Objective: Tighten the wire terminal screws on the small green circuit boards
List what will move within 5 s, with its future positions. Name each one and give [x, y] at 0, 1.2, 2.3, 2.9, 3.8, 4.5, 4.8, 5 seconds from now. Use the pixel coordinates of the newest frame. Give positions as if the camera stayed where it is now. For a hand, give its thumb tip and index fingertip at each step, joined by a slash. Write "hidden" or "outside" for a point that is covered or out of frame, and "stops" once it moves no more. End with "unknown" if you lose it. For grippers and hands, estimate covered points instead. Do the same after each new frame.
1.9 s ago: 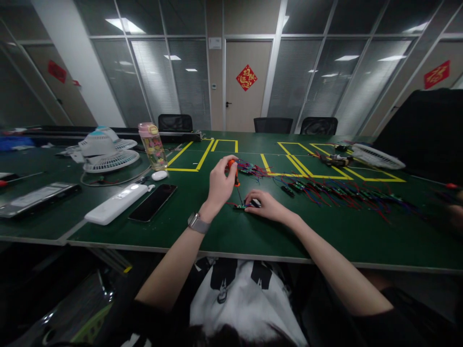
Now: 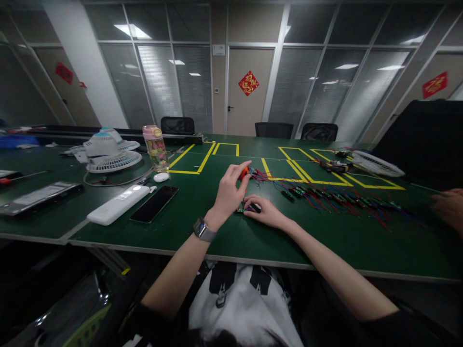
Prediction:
orange and black screwdriver: [242, 178] [241, 185] [243, 187] stops
left hand: [249, 176]/[252, 162] [241, 170]/[245, 160] [243, 172]/[248, 160] [243, 171]/[249, 161] [245, 173]/[248, 162] [242, 171]/[248, 160] [245, 172]/[250, 163] [249, 175]/[252, 164]

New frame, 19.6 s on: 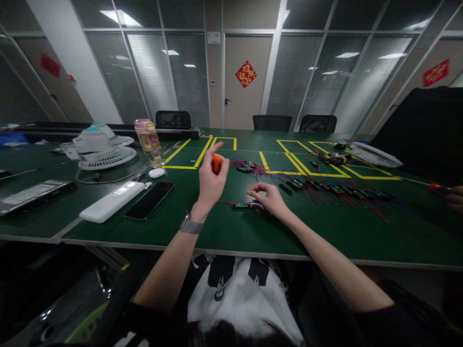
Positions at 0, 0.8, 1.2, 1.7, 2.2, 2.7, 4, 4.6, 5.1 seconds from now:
orange and black screwdriver: [216, 166] [230, 197] [230, 195] [230, 193] [226, 189] [226, 192] [228, 191] stops
small green circuit board with wires: [244, 205] [245, 205] [245, 203] [243, 199] [242, 202] [243, 201] [287, 189] stops
left hand: [227, 160]/[228, 147] [241, 207]/[238, 203] [239, 200]/[236, 196] [236, 199]/[234, 194] [234, 194]/[231, 193] [234, 199]/[233, 197] [236, 195]/[234, 194] stops
right hand: [247, 191]/[249, 194] [246, 208]/[246, 209] [247, 204]/[248, 205] [242, 199]/[239, 197] [239, 208]/[236, 201] [241, 208]/[236, 200] [285, 192]/[287, 193] [289, 191]/[287, 193] [257, 169]/[254, 171]

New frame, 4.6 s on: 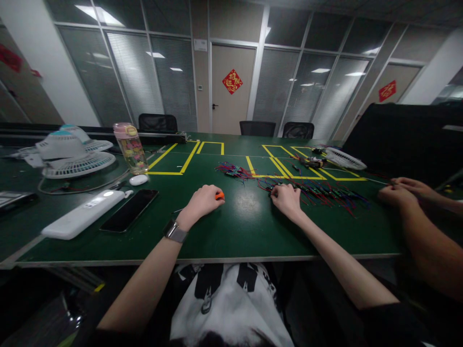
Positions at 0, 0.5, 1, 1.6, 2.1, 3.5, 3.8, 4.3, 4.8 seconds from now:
orange and black screwdriver: [216, 198] [218, 197] [217, 197] [222, 171] [223, 188] [227, 190] [228, 189] stops
small green circuit board with wires: [232, 173] [232, 173] [229, 174] [227, 215] stops
left hand: [224, 201]/[222, 201] [225, 202]/[224, 201] [225, 201]/[223, 199] [233, 165]/[237, 172] [223, 166]/[228, 170] [229, 168]/[235, 172] [234, 171]/[240, 162] [241, 180]/[246, 171] [235, 174]/[241, 168]
right hand: [274, 195]/[272, 197] [244, 174]/[241, 176] [233, 175]/[232, 176] [230, 218]/[228, 216] stops

